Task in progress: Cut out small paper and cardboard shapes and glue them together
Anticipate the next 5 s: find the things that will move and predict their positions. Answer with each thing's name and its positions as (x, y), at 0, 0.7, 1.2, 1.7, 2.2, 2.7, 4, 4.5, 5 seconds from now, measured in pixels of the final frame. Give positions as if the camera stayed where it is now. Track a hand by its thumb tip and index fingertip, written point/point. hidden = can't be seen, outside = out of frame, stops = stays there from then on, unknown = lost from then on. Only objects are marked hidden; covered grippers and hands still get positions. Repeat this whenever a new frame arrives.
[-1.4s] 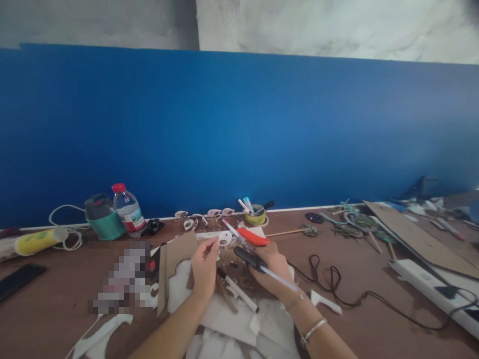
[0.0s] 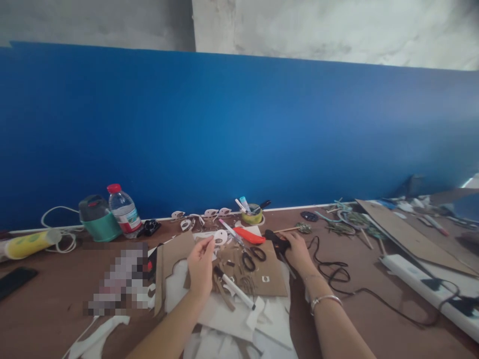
small white paper cutout: (220, 237) (220, 238) (222, 239) (226, 241) (227, 242) (229, 244) stops
small brown cardboard strip: hidden hidden (236, 249) (234, 250) (231, 255) stops
left hand: (213, 241)/(212, 237) (213, 241)/(213, 237) (217, 241)/(215, 238) (220, 242)/(219, 238) (222, 244)/(221, 240) (224, 244)/(223, 241) stops
right hand: (290, 248)/(278, 235) (226, 301)/(227, 298) (244, 249)/(238, 252) (246, 246)/(243, 245) (240, 252)/(240, 252) (240, 253)/(245, 251) (240, 253)/(248, 253) stops

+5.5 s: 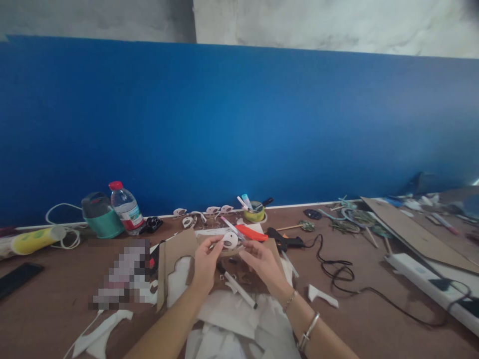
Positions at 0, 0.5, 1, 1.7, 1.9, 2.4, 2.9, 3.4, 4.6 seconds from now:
small white paper cutout: (230, 240) (235, 242) (236, 245) (239, 239) (239, 239) (238, 242) (238, 242) (239, 240) (243, 246)
left hand: (224, 242)/(223, 238) (229, 244)/(228, 240) (231, 246)/(231, 242) (235, 249)/(236, 255) (235, 249)/(237, 256) (237, 252)/(239, 254) (237, 252)/(240, 256) (233, 246)/(239, 256) (235, 249)/(235, 247)
right hand: (239, 251)/(241, 247) (233, 256)/(240, 264) (235, 258)/(241, 264) (238, 252)/(242, 260) (239, 251)/(243, 260) (239, 252)/(243, 257) (238, 252)/(243, 260) (249, 246)/(243, 232) (247, 247)/(239, 234)

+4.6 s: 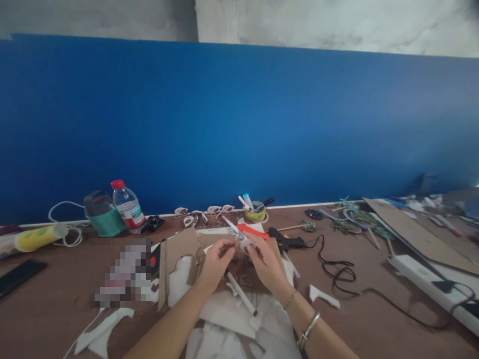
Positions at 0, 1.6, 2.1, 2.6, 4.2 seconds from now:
small white paper cutout: (244, 245) (219, 241) (220, 241) (219, 240) (221, 233)
white marker with pink end: (231, 225) (236, 209) (236, 241) (239, 240) hidden
left hand: (236, 248)/(236, 246) (216, 239)/(214, 242) (215, 239)/(215, 243) (215, 239)/(214, 242) (221, 238)/(220, 239)
right hand: (249, 246)/(241, 234) (235, 212)/(230, 212) (239, 246)/(239, 245) (241, 247)/(237, 245) unknown

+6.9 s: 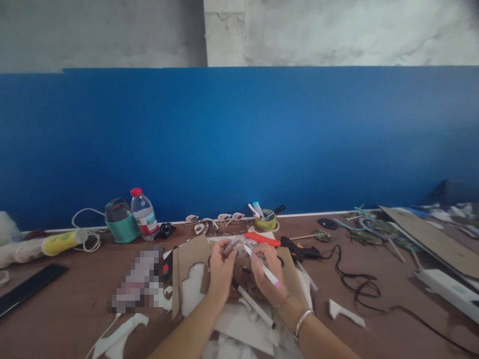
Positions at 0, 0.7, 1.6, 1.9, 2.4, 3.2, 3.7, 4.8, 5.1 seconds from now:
white marker with pink end: (263, 267) (266, 261) stops

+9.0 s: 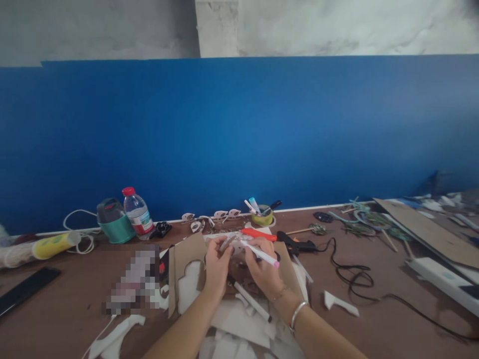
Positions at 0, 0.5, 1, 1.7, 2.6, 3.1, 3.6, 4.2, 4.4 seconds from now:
small white paper cutout: (234, 240) (234, 241) (234, 241) (234, 241) (235, 241) (237, 242) (243, 248) (239, 242) (230, 239)
left hand: (232, 246)/(227, 239) (232, 246)/(227, 239) (232, 246)/(227, 239) (232, 246)/(227, 239) (232, 246)/(227, 239) (231, 244)/(225, 238) (245, 259)/(242, 245) (235, 250)/(236, 244) (228, 243)/(225, 239)

